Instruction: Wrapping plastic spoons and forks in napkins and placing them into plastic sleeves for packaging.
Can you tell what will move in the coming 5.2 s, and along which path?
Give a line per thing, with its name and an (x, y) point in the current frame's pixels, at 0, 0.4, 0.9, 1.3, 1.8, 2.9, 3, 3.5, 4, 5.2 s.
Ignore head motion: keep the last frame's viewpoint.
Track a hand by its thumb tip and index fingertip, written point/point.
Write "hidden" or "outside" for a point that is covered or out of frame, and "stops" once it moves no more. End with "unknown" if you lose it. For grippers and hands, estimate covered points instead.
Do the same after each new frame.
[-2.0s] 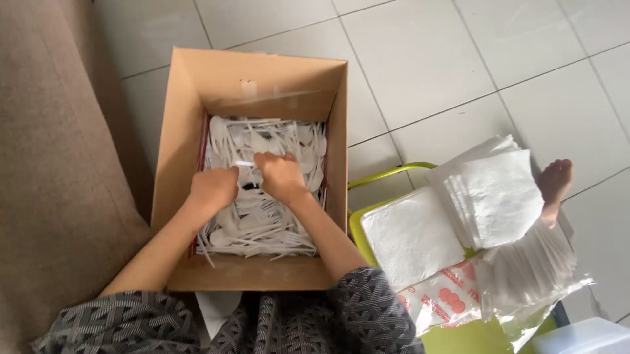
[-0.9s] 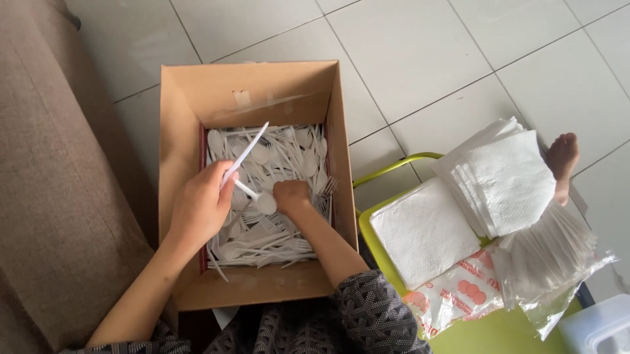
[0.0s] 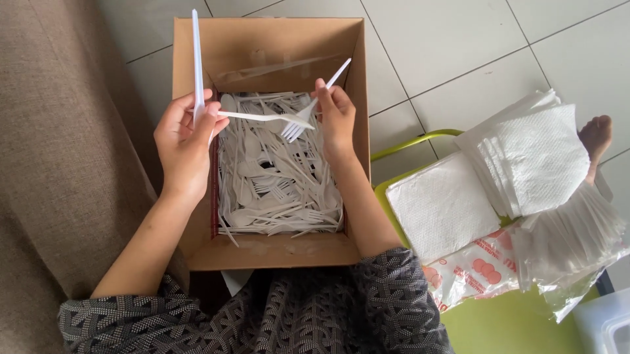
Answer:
white plastic spoon: (266, 117) (266, 100) (269, 116) (268, 125) (239, 132) (233, 127) (232, 126) (236, 133) (251, 148) (242, 168)
white plastic fork: (315, 101) (287, 125) (261, 130) (260, 135) (239, 140) (234, 140) (232, 138) (235, 140) (250, 144) (243, 170)
slim white plastic utensil: (198, 77) (222, 99) (267, 154) hidden hidden hidden hidden hidden hidden hidden
left hand: (215, 105)/(207, 90) (236, 121)/(235, 115) (285, 157)/(277, 149) (271, 143)/(262, 126) (251, 135)/(244, 121) (216, 117)/(234, 114) (208, 115)/(233, 114) (196, 119)/(218, 113) (209, 123)/(238, 135) (229, 143)/(249, 165)
right hand: (319, 84)/(312, 97) (310, 119)/(310, 123) (273, 123)/(283, 127) (274, 128)/(281, 132) (276, 130)/(261, 130) (267, 130)/(258, 124) (274, 127)/(261, 120) (276, 119)/(263, 123) (278, 130)/(275, 132) (269, 183)/(253, 170)

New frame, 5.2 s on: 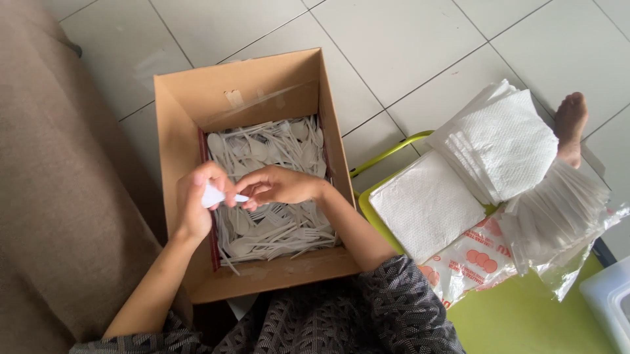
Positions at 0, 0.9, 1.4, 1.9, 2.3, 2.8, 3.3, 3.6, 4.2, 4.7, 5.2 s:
white plastic spoon: (219, 197) (280, 242) (546, 341) (445, 270) (469, 280) outside outside outside outside outside outside
white plastic fork: (220, 199) (280, 242) (544, 343) (444, 272) (468, 282) outside outside outside outside outside outside
white paper napkin: (426, 206) (426, 206) (426, 206) (391, 190) (424, 235) outside outside (525, 349) outside outside outside
left hand: (200, 175)/(225, 193) (287, 234)/(282, 239) (441, 266)/(460, 222) (404, 220)/(411, 193) (395, 245)/(430, 216) outside (497, 284)/(520, 293) (477, 283)/(497, 277) (486, 307)/(491, 307) (434, 328)/(461, 279) (429, 321)/(470, 272)
right hand: (250, 206)/(232, 197) (312, 264)/(307, 275) outside/(512, 335) (438, 288)/(422, 276) (455, 300)/(444, 273) outside/(505, 320) outside outside outside outside outside

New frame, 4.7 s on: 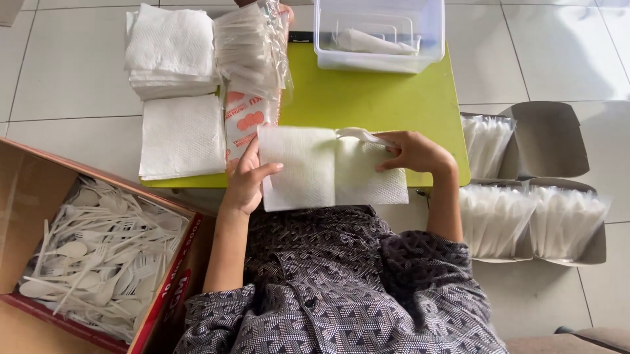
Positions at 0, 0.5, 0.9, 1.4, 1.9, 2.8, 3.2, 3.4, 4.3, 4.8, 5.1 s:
white plastic spoon: (369, 138) (356, 130) (371, 125) (407, 120) (415, 120) (347, 150) (350, 147) (348, 147) stops
white plastic fork: (369, 140) (358, 132) (371, 127) (407, 122) (416, 122) (347, 151) (350, 148) (348, 148) stops
white paper napkin: (333, 169) (330, 165) (321, 160) (348, 157) (334, 130) (341, 122) (341, 118) (341, 116) (339, 119) stops
left hand: (284, 168)/(267, 125) (281, 169)/(254, 114) (287, 144)/(240, 102) (330, 155)/(332, 137) (337, 169)/(328, 151) (333, 150)/(340, 146) (327, 150)/(339, 146) (324, 150)/(337, 148) stops
right hand: (377, 171)/(374, 138) (386, 143)/(363, 128) (398, 144)/(380, 123) (414, 139)/(410, 120) (412, 147)/(412, 132) (352, 154)/(352, 147) (363, 148)/(362, 142) (371, 148)/(366, 142) (369, 150)/(367, 146) (336, 175)/(364, 145) (353, 166)/(359, 138)

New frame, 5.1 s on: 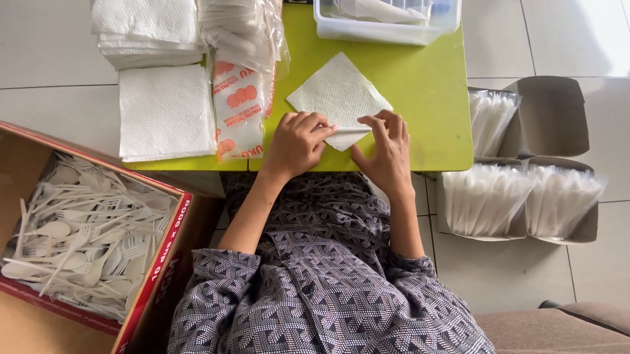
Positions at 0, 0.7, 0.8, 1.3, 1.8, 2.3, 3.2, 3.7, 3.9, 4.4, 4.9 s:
white paper napkin: (340, 100) (341, 98) (341, 98) (342, 98) (345, 98) (343, 101) (343, 109) (342, 109) (341, 112) (336, 121) (338, 123)
left hand: (320, 133)/(331, 132) (316, 135)/(337, 123) (319, 135)/(332, 129) (318, 137)/(331, 132) (311, 137)/(320, 123) (302, 143)/(307, 126) (307, 138)/(313, 127) (305, 138)/(312, 124) (306, 142)/(312, 130) (307, 149)/(303, 131) (296, 153)/(299, 138)
right hand: (352, 149)/(360, 119) (347, 127)/(346, 110) (347, 126)/(345, 109) (345, 135)/(349, 133) (349, 140)/(354, 129) (358, 138)/(350, 128) (360, 142)/(357, 136) (366, 138)/(356, 131) (369, 134)/(358, 130) (365, 137)/(358, 131) (371, 140)/(365, 136)

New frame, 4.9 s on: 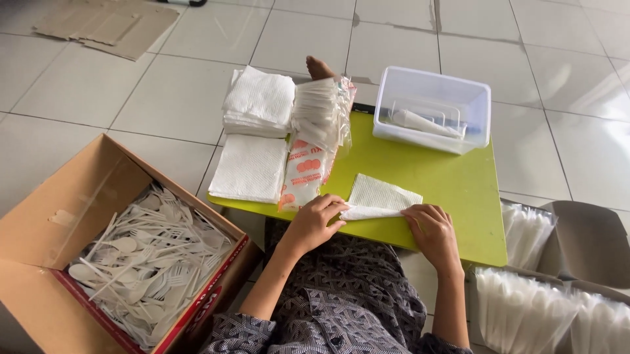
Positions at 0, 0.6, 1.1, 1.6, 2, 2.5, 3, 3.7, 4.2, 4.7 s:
white paper napkin: (380, 200) (378, 203) (378, 205) (378, 211) (376, 210) (376, 210) (374, 211) stops
left hand: (342, 220)/(346, 208) (343, 211)/(342, 205) (345, 222)/(351, 199) (349, 215)/(341, 216) (344, 218)/(344, 211) (341, 219)/(344, 210) (337, 217)/(344, 211) (331, 217)/(336, 202) (337, 220)/(333, 206) (341, 222)/(341, 206)
right hand: (407, 218)/(402, 214) (410, 218)/(401, 209) (409, 218)/(405, 207) (409, 219)/(404, 210) (411, 222)/(402, 208) (411, 223)/(410, 203) (411, 220)/(408, 208) (403, 207)/(401, 203) stops

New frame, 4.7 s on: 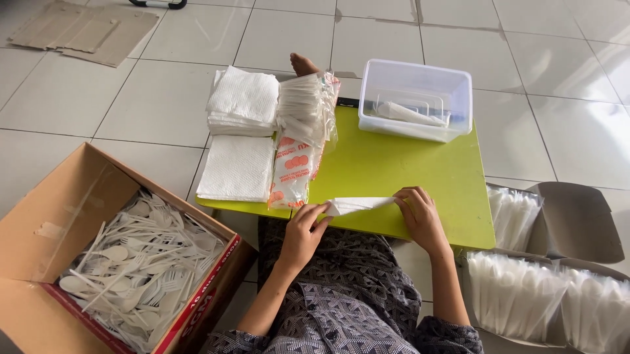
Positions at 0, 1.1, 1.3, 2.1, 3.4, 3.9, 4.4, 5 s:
white paper napkin: (360, 205) (317, 198) (307, 202) (282, 207) (260, 206) (299, 192) (334, 168) (343, 152)
left hand: (332, 219)/(331, 203) (288, 202)/(282, 195) (273, 200)/(272, 196) (290, 224)/(274, 179) (257, 204)/(256, 188) (268, 207)/(262, 181) (307, 218)/(300, 208) (298, 218)/(300, 206)
right hand: (397, 200)/(393, 197) (353, 200)/(356, 198) (346, 192)/(348, 193) (317, 218)/(312, 213) (304, 211)/(306, 207) (318, 204)/(318, 195) (332, 197)/(330, 195) (333, 190)/(334, 186)

